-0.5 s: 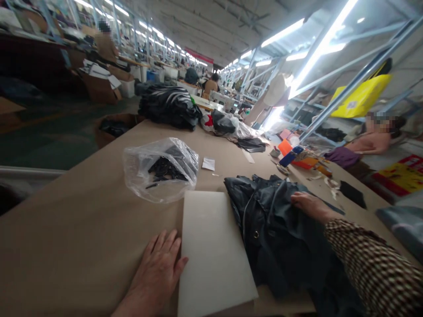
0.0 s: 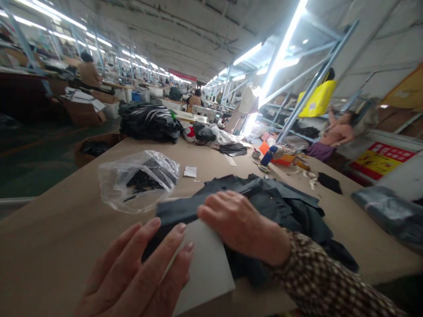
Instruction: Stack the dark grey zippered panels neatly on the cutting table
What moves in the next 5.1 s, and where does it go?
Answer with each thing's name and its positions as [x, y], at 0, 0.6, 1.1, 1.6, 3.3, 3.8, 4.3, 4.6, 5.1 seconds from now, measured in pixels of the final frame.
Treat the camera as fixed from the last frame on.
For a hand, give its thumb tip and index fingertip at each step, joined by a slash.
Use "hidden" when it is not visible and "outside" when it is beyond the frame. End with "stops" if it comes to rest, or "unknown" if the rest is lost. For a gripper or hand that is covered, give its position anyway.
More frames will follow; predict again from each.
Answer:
dark grey zippered panel: [208, 210] [182, 269] [177, 260] stops
dark grey zippered panel: hidden hidden [277, 223] [275, 227] [267, 230] [248, 249] [202, 297] [184, 295] [180, 292]
right hand: [211, 214]/[206, 215] [200, 238]/[205, 235] [269, 225]/[265, 214] [271, 202]/[270, 207] [265, 212]/[256, 210] unknown

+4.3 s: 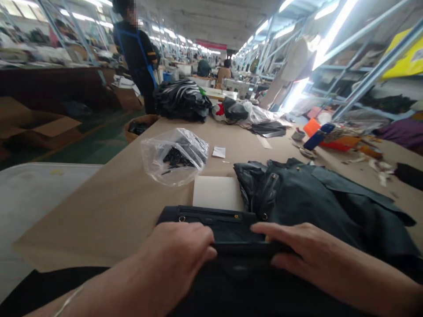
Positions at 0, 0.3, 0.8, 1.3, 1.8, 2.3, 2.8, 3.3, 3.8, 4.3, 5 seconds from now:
dark grey zippered panel: [238, 282] [214, 266] [210, 261] [219, 258] [206, 243] [206, 243] [206, 243] [206, 243] [206, 243] [206, 243] hidden
dark grey zippered panel: [311, 203] [311, 203] [311, 203] [311, 203] [311, 203] [299, 218] [323, 295] [292, 309] outside [232, 291] [200, 260]
left hand: [212, 246]/[205, 256] [199, 216]/[192, 224] [199, 214]/[193, 220] [215, 225]/[218, 226] [215, 245]/[221, 224] [220, 233]/[217, 205] [220, 217]/[216, 203] [221, 218]/[215, 203] [221, 220]/[215, 203] [233, 225]/[233, 223] [194, 203]/[187, 208]

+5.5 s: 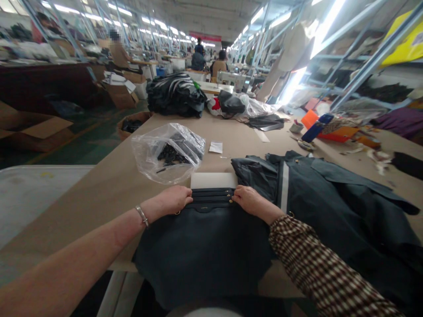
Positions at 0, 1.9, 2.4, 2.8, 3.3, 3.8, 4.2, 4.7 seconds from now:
dark grey zippered panel: [205, 251] hidden hidden outside hidden hidden hidden hidden
dark grey zippered panel: [321, 203] hidden hidden hidden [201, 263] [218, 237] [234, 228] [207, 251]
dark grey zippered panel: hidden hidden hidden hidden hidden hidden [291, 193] [287, 207]

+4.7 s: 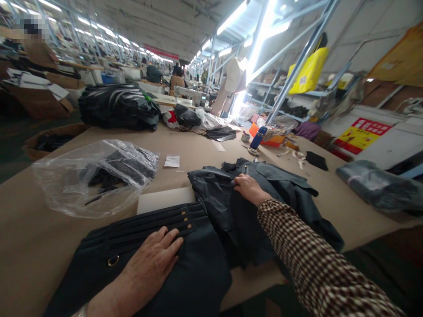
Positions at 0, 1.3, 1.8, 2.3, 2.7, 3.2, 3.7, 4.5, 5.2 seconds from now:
dark grey zippered panel: [238, 211] [212, 228] [261, 197] outside outside [152, 308] [150, 284] [150, 284] hidden
dark grey zippered panel: hidden [226, 212] [226, 212] [226, 212] [226, 212] [226, 212] [233, 209] [233, 190] outside
left hand: [172, 253]/[183, 241] [171, 255]/[183, 242] [165, 247]/[176, 240] outside [143, 244]/[133, 253] [149, 240]/[144, 244] [172, 265]/[182, 250] [173, 223]/[182, 213] [148, 250]/[140, 261]
right hand: [235, 189]/[234, 186] [217, 209]/[217, 205] [255, 176]/[250, 180] unknown

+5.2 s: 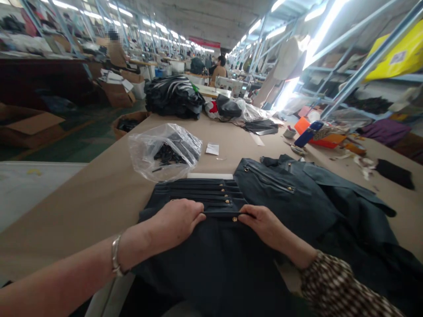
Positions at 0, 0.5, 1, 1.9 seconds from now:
dark grey zippered panel: [208, 260] [207, 244] [204, 228] [204, 228]
dark grey zippered panel: [278, 203] [278, 203] [279, 203] [242, 281]
left hand: [204, 215]/[197, 221] [206, 202]/[200, 206] [210, 219]/[223, 216] [202, 265]/[206, 253]
right hand: [238, 216]/[241, 224] [229, 202]/[232, 209] [276, 181]/[276, 182] [304, 272]/[290, 266]

